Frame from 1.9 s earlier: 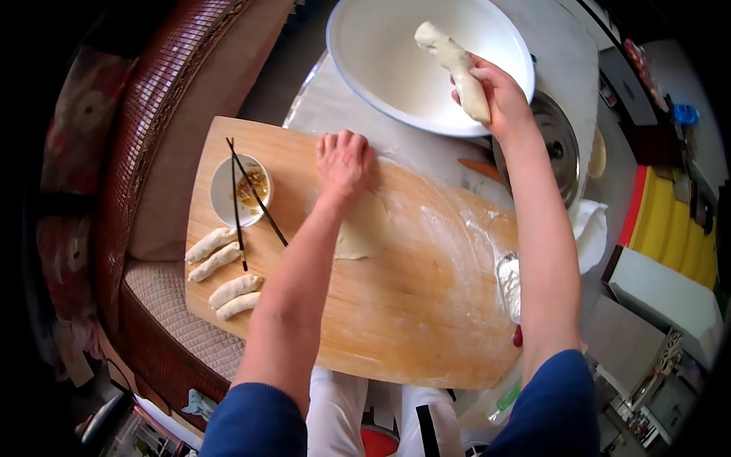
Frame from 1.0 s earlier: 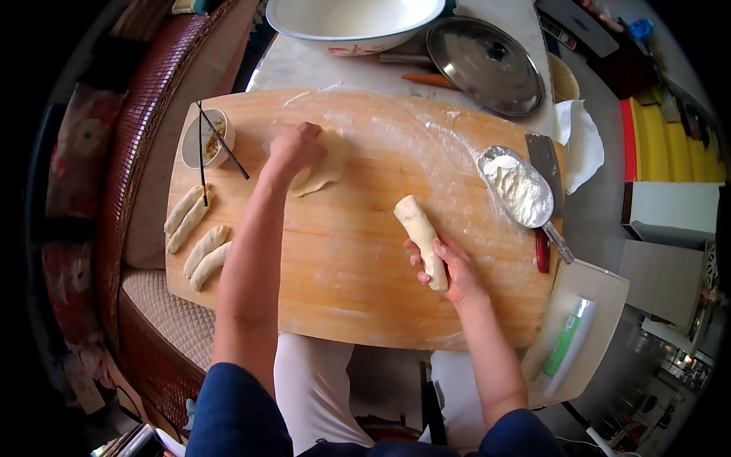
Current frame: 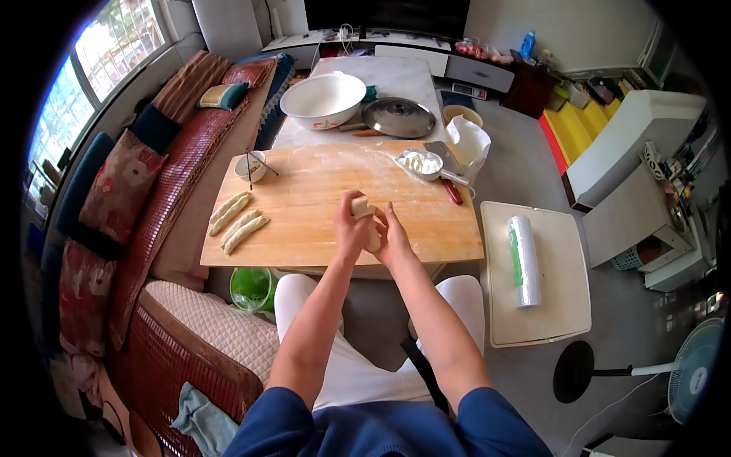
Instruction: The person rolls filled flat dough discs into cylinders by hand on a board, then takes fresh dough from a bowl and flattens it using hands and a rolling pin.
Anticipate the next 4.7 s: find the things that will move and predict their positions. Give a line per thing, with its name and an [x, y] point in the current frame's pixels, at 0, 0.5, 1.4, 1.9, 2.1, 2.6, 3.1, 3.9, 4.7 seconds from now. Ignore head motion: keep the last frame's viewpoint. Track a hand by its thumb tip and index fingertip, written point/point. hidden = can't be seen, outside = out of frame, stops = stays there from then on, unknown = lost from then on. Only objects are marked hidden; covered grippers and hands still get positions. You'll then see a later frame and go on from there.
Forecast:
thick lump of dough: [367, 223] [362, 220] hidden hidden [365, 208] hidden hidden [346, 209] hidden
left hand: [373, 212]/[363, 194] [350, 210]/[344, 201] [357, 205]/[354, 197] [361, 204]/[356, 195] [357, 200]/[354, 193] [371, 204]/[364, 194] [335, 207]/[323, 198] [334, 202]/[332, 197] [382, 201]/[377, 187]
right hand: [388, 204]/[369, 210] [369, 201]/[363, 209] [359, 204]/[360, 203] [364, 195]/[364, 200] [367, 201]/[372, 202] [371, 204]/[374, 206] [329, 209]/[331, 209] [345, 190]/[348, 195] [381, 187]/[383, 191]

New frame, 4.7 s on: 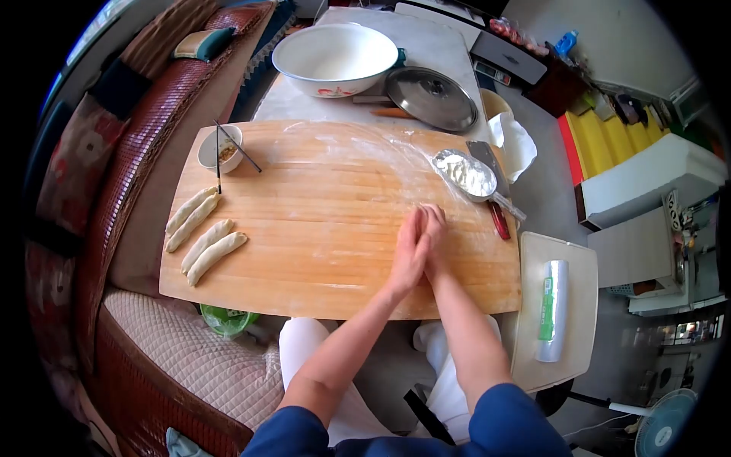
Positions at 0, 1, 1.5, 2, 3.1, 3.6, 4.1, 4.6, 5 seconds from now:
thick lump of dough: hidden [412, 199] [404, 181] [397, 172] [389, 142] [362, 132] [334, 127] [323, 128] [318, 129]
left hand: [421, 235]/[414, 210] [415, 195]/[404, 178] [403, 177]/[393, 164] [384, 159]/[381, 151] [366, 125]/[369, 121] [333, 119]/[336, 116] [306, 122]/[318, 117] [302, 127]/[310, 119] [313, 135]/[303, 126]
right hand: [419, 210]/[419, 213] [408, 178]/[410, 181] [400, 159]/[403, 162] [397, 149]/[399, 151] [387, 117]/[392, 121] [359, 107]/[365, 112] [332, 107]/[334, 112] [321, 109]/[318, 116] [322, 110]/[321, 108]

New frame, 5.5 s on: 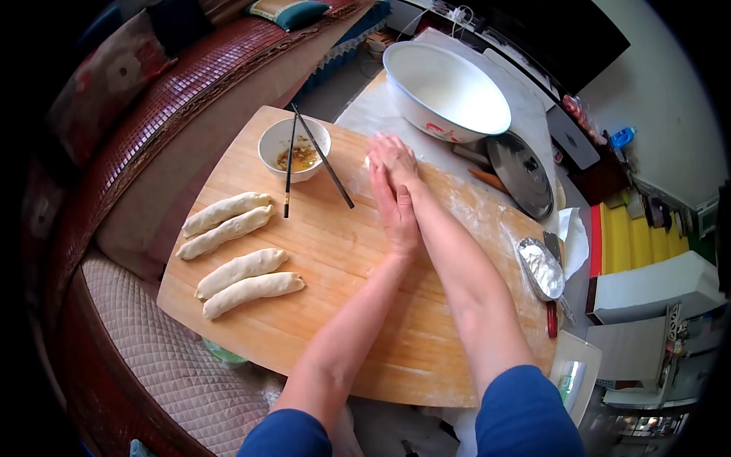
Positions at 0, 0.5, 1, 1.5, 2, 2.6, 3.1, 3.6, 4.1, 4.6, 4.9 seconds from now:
thick lump of dough: [383, 166] [393, 179] [470, 284] [481, 337] [485, 324] [474, 325] [486, 334] [468, 331] [523, 246] [500, 219] [527, 250]
left hand: [405, 185]/[381, 164] [407, 187]/[380, 166] [412, 177]/[389, 153] [500, 226]/[502, 204] [465, 293]/[468, 279] [492, 295]/[482, 277] [503, 328]/[502, 296] [461, 323]/[450, 291] [493, 246]/[498, 222] [484, 201]/[470, 176] [520, 239]/[514, 216]
right hand: [368, 153]/[369, 142] [388, 167]/[389, 161] [456, 291]/[465, 267] [480, 344]/[485, 323] [512, 309]/[503, 298] [531, 333]/[528, 324] [546, 325]/[542, 318] [542, 332]/[540, 328] stops

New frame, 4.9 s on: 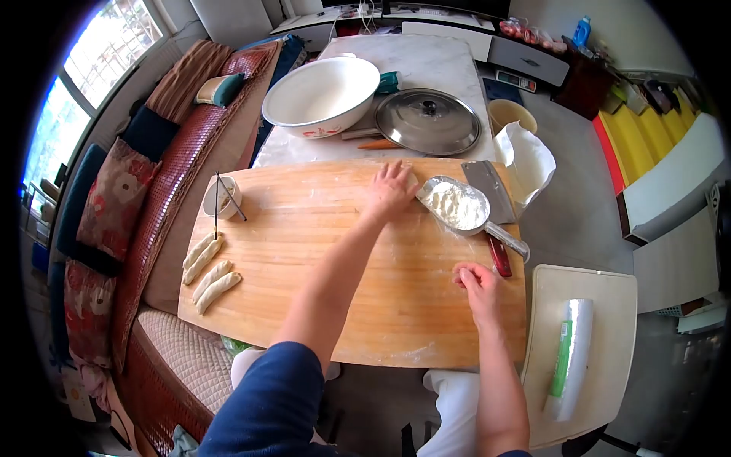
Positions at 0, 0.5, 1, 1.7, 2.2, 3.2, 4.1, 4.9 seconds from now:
thick lump of dough: [394, 192] [347, 260] [347, 260] [347, 260] [347, 260] [401, 220] [397, 296] [389, 290]
metal flour scoop: [459, 207] [459, 207] [462, 210] [484, 185] [499, 190] [479, 198] [457, 210] [462, 206]
left hand: [416, 183]/[406, 166] [343, 241]/[338, 219] [310, 172]/[290, 162] [418, 248]/[437, 228] [408, 146]/[414, 149] [411, 227]/[401, 201] [419, 283]/[418, 251] [385, 238]/[383, 224]
right hand: [464, 269]/[458, 267] [505, 241]/[521, 223] [498, 251]/[505, 237] [507, 241]/[517, 236] [519, 246]/[529, 242] [507, 251]/[516, 250] [486, 257]/[495, 254] [491, 255]/[500, 254]

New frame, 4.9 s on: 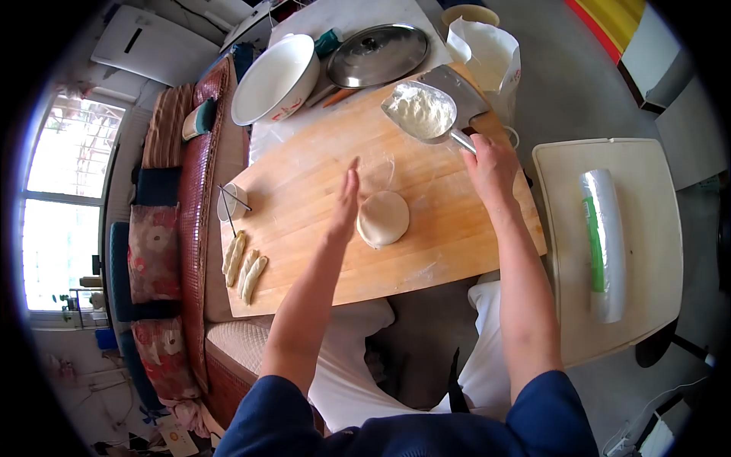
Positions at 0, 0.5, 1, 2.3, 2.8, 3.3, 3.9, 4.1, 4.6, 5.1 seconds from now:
thick lump of dough: [383, 218] [374, 195] [387, 188] [393, 194] [391, 189] [396, 188] [357, 227] [392, 228] [387, 158] [362, 233]
metal flour scoop: [424, 114] [419, 112] [420, 112] [389, 133] [408, 132] [408, 126] [617, 143] [645, 201] [644, 225] [644, 224]
left hand: [356, 172]/[357, 161] [370, 198]/[362, 183] [405, 173]/[391, 151] [402, 176]/[396, 167] [408, 176]/[396, 153] [416, 185]/[404, 159] [358, 224]/[350, 203] [410, 240]/[398, 208] [407, 158]/[393, 138] [386, 229]/[371, 200]
right hand: [465, 149]/[474, 145] [461, 149]/[470, 144] [462, 148]/[469, 144] [436, 169]/[439, 156] [449, 170]/[460, 169] [453, 165]/[462, 161] [634, 209]/[639, 204] [652, 254]/[654, 256] [644, 274]/[648, 282] [631, 209]/[637, 194]

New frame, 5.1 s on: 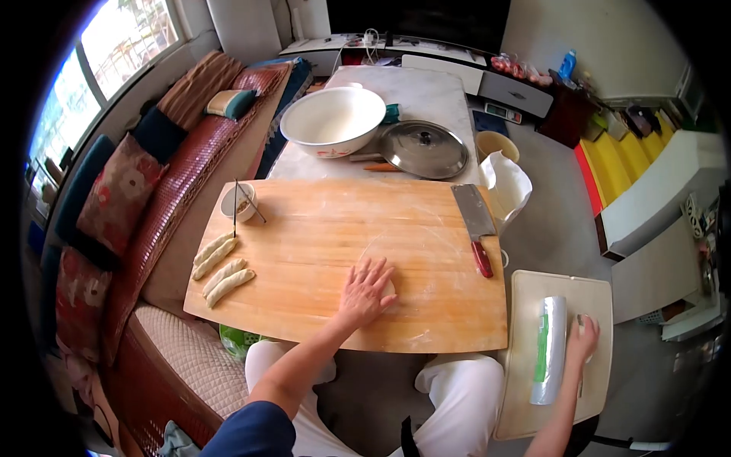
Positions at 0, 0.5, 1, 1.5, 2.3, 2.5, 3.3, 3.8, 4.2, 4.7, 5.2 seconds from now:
thick lump of dough: [373, 291] [390, 295] [401, 306] [398, 306] [377, 281] [377, 281] [377, 281] [377, 281] [377, 281] [400, 286] [395, 245]
wooden rolling pin: [385, 167] [385, 167] [385, 167] [358, 172] [374, 294] [370, 299] [375, 258] [369, 299] [374, 301] [496, 240] [458, 246]
left hand: [395, 296]/[391, 268] [392, 300]/[386, 268] [378, 306]/[377, 273] [360, 297]/[360, 266] [346, 285]/[345, 274] [344, 297]/[343, 278] [350, 235]/[342, 217] [345, 296]/[343, 273] [326, 280]/[322, 260] [422, 278]/[422, 261] [389, 245]/[381, 233]
right hand: [577, 326]/[583, 316] [399, 189]/[401, 190] [376, 167]/[374, 165] [343, 173]/[340, 171] [420, 298]/[421, 300] [401, 292]/[403, 286] [400, 238]/[409, 220] [393, 305]/[406, 281] [410, 316]/[417, 301] [490, 290]/[493, 285] [469, 292]/[477, 285]

